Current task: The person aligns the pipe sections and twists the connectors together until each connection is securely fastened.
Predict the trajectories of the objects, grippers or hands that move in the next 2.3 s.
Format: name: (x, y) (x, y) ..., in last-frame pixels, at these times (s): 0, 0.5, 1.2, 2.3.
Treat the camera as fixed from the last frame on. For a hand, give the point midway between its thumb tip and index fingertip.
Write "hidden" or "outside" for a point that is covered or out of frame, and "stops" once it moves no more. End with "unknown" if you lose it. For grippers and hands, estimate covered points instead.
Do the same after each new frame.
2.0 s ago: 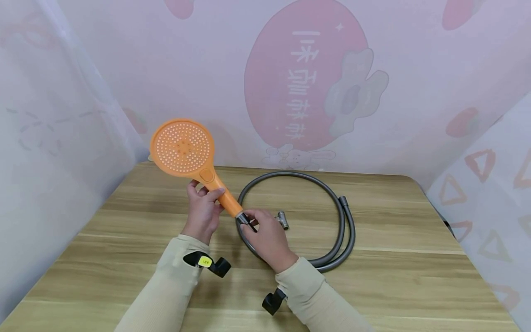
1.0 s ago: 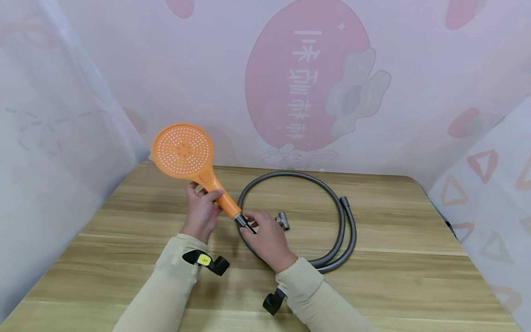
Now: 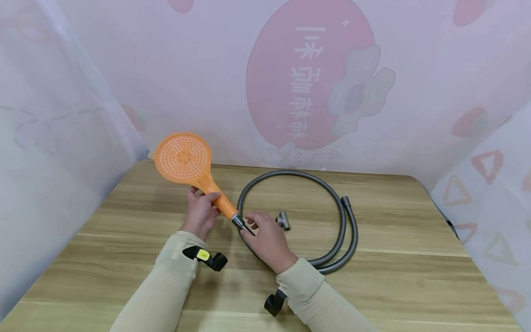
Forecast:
orange shower head: (192, 170) (193, 174) (196, 177) (197, 179)
right hand: (233, 222) (233, 224) (238, 224) (247, 225)

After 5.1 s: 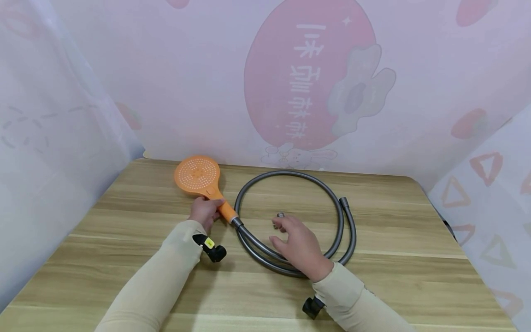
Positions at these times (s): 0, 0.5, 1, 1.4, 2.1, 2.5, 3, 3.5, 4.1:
right hand: (261, 229) (263, 229) (264, 229) (265, 229) (270, 227) (275, 227) (282, 227) (286, 227) (293, 227)

